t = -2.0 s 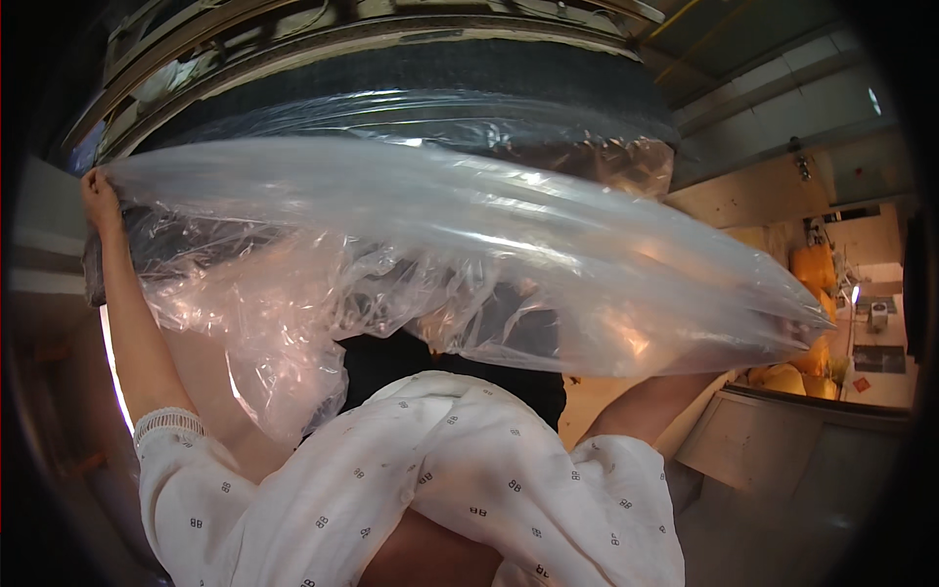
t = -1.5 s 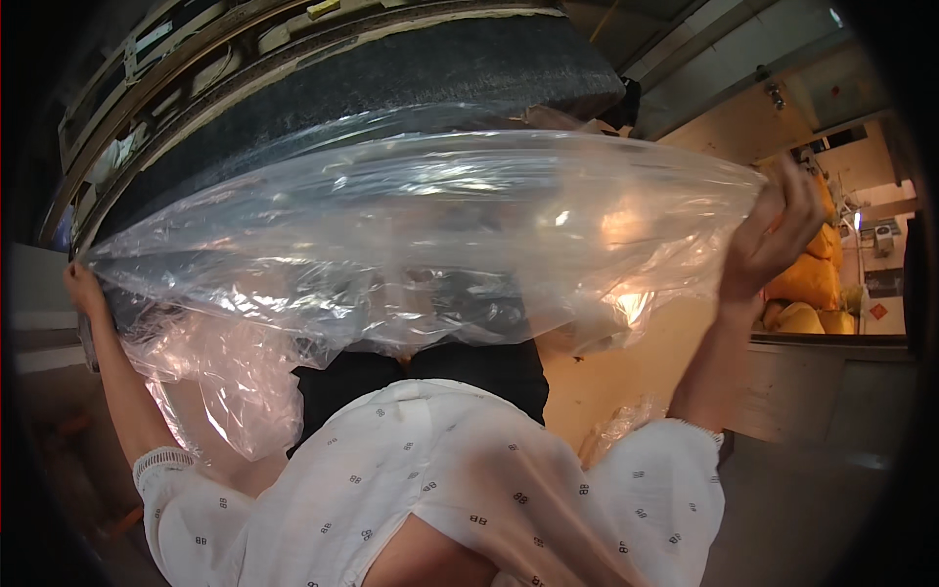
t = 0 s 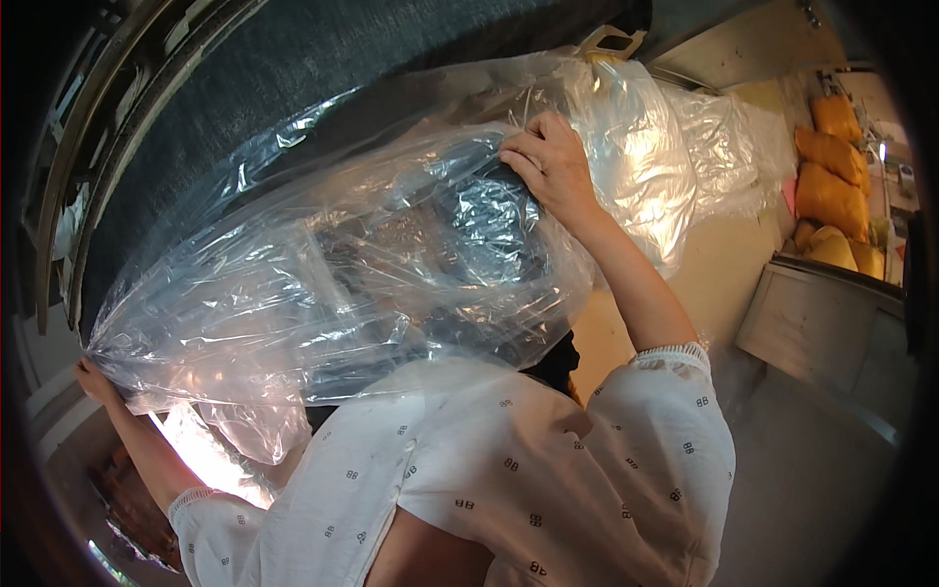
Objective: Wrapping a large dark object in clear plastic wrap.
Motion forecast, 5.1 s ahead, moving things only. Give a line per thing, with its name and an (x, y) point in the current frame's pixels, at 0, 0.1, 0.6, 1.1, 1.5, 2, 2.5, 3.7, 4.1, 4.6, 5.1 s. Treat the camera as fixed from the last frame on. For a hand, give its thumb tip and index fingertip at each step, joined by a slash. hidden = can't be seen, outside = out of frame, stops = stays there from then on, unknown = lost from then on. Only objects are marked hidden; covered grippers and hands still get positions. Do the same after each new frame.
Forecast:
clear plastic sheet: (367, 264) (367, 258) (309, 286) (298, 302) (252, 298) (231, 235) (253, 197) (305, 176) (325, 143) (285, 263) (306, 235)
right hand: (518, 155)/(519, 138) (515, 140)/(514, 125) (437, 83)/(438, 82) (406, 69)/(434, 56) outside outside outside outside unknown

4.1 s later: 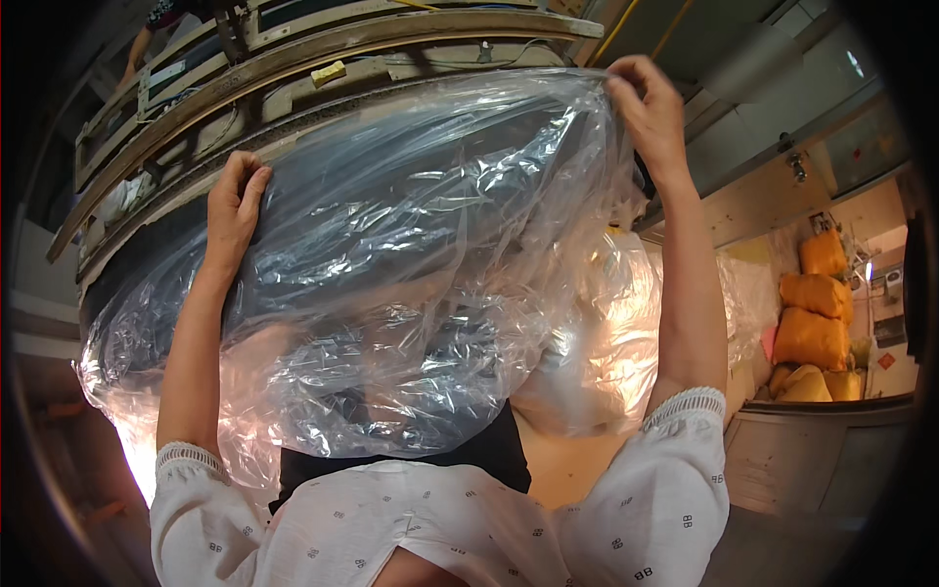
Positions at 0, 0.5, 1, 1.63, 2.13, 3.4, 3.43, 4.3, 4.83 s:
clear plastic sheet: (381, 271) (322, 339) (323, 320) (300, 327) (313, 303) (280, 294) (274, 299) (294, 277) (290, 271)
left hand: (265, 172)/(260, 169) (145, 349)/(140, 357) (133, 260)/(131, 255) (130, 255)/(126, 250) (133, 259)/(131, 257) (81, 338)/(84, 326) (82, 322)/(85, 311) (126, 219)/(122, 234) (114, 233)/(118, 234)
right hand: (616, 88)/(618, 78) (430, 264)/(418, 209) (538, 224)/(533, 201) (439, 318)/(440, 304) (512, 183)/(529, 199) (480, 62)/(478, 63) (479, 64)/(477, 65) (479, 66)/(502, 68) (525, 57)/(524, 73)

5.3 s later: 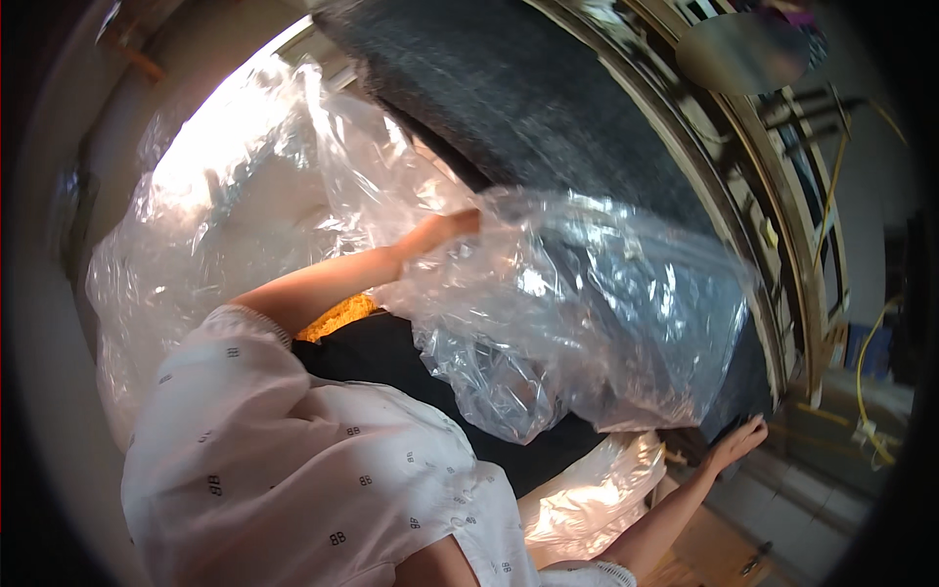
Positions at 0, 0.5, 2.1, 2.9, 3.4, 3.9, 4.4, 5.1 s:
clear plastic sheet: (572, 308) (522, 340) (275, 218) (126, 299) (178, 214) hidden hidden hidden
clear plastic sheet: hidden hidden hidden hidden hidden (608, 495) (581, 462) (603, 514)
left hand: (469, 221)/(480, 212) (479, 175)/(486, 169) (175, 130)/(186, 103) (187, 316)/(188, 301) (257, 231)/(261, 229) (544, 156)/(543, 155) (617, 160)/(601, 155) (653, 438)/(656, 435)
right hand: (759, 416)/(759, 417) (760, 428)/(757, 426) (753, 407)/(758, 408) (667, 411)/(663, 402) outside (615, 461)/(601, 460) (603, 455)/(595, 463) (619, 522)/(622, 518)

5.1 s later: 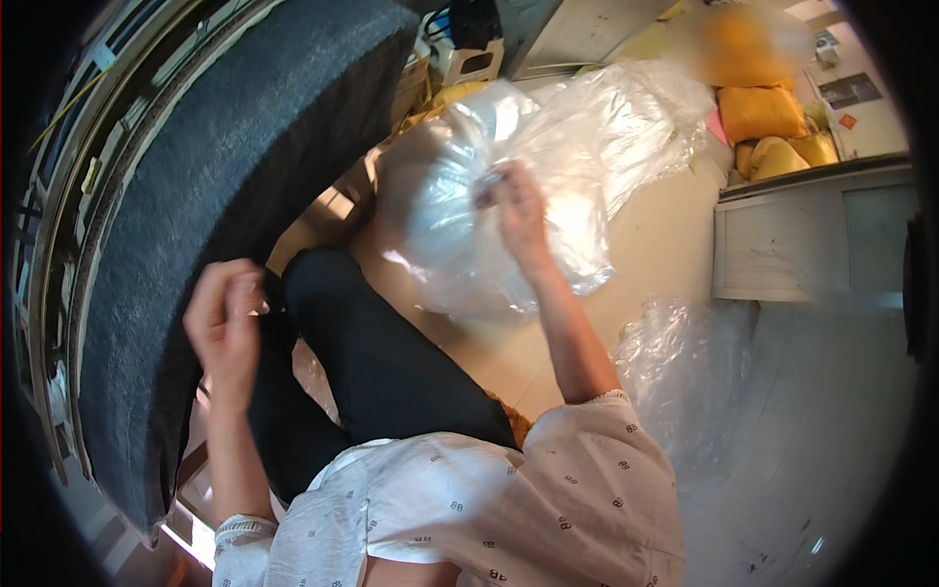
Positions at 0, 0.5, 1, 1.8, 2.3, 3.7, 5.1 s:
clear plastic sheet: (491, 198) (423, 187) (235, 317) (173, 361) (194, 340) (148, 337) (148, 337)
clear plastic sheet: hidden hidden hidden hidden hidden (283, 573) outside
left hand: (236, 284)/(239, 272) (280, 410)/(283, 365) unknown

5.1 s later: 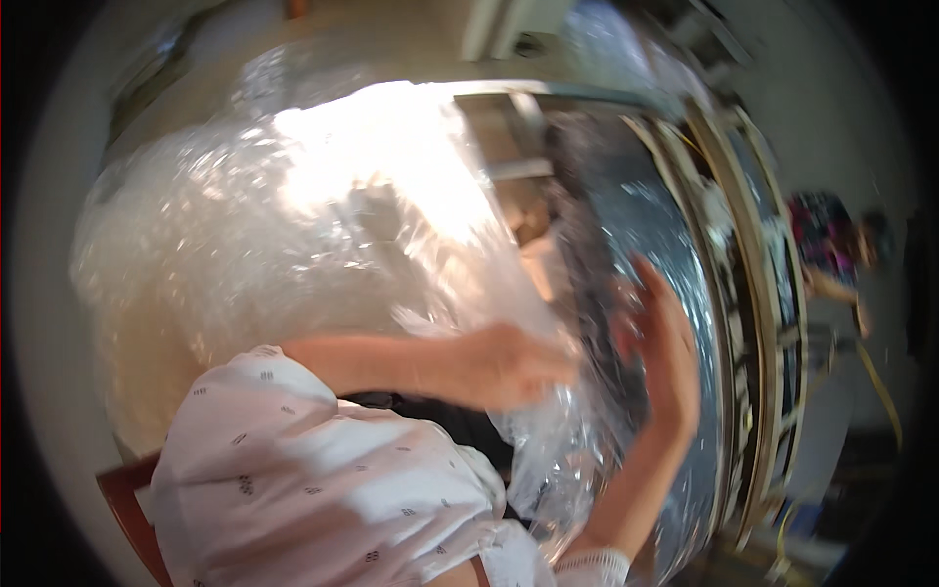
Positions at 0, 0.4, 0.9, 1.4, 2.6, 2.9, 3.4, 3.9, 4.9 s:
clear plastic sheet: (455, 257) (630, 440) outside (608, 579) (591, 426) (597, 419) (589, 408) (587, 395) (613, 431)
left hand: (537, 400)/(560, 388) outside (689, 515)/(680, 514) (680, 542)/(683, 545) (663, 203)/(646, 185) (696, 241)/(683, 228) (675, 213)/(670, 205) (659, 183)/(653, 171) (647, 139)/(640, 131)
right hand: (633, 325)/(603, 306) (647, 576)/(650, 552) outside (665, 570)/(680, 564) (668, 541)/(659, 554) (666, 543)/(657, 556) (658, 561)/(656, 564) outside/(604, 586) outside

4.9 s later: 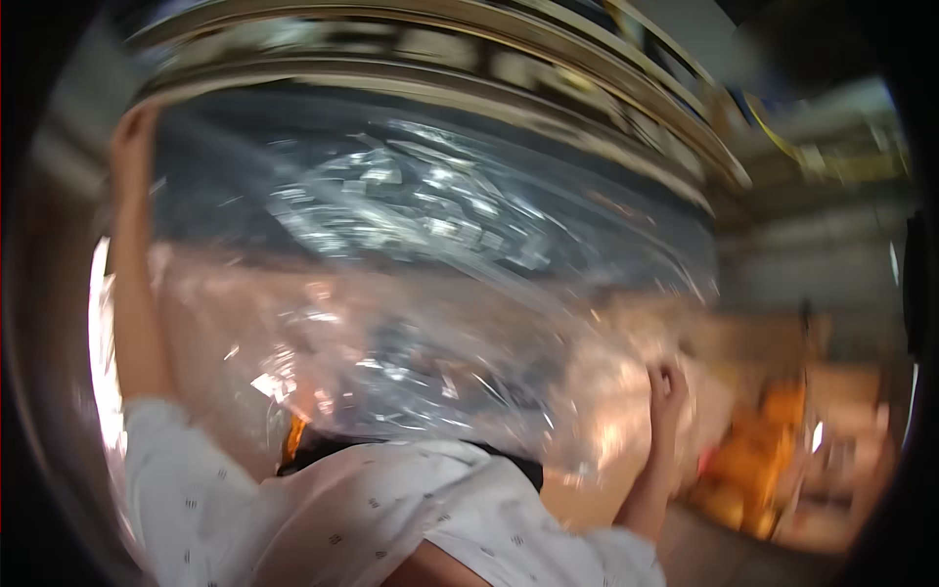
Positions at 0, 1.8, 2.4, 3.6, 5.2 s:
clear plastic sheet: (411, 308) (451, 262) (424, 228) (453, 273) (580, 329)
left hand: (157, 106)/(156, 106) (115, 132)/(112, 133) (158, 75)/(157, 76) (67, 140)/(61, 137) unknown
right hand: (656, 371)/(659, 373) (711, 192)/(710, 188) (692, 179)/(693, 181) (674, 236)/(674, 244) (712, 278)/(715, 269)

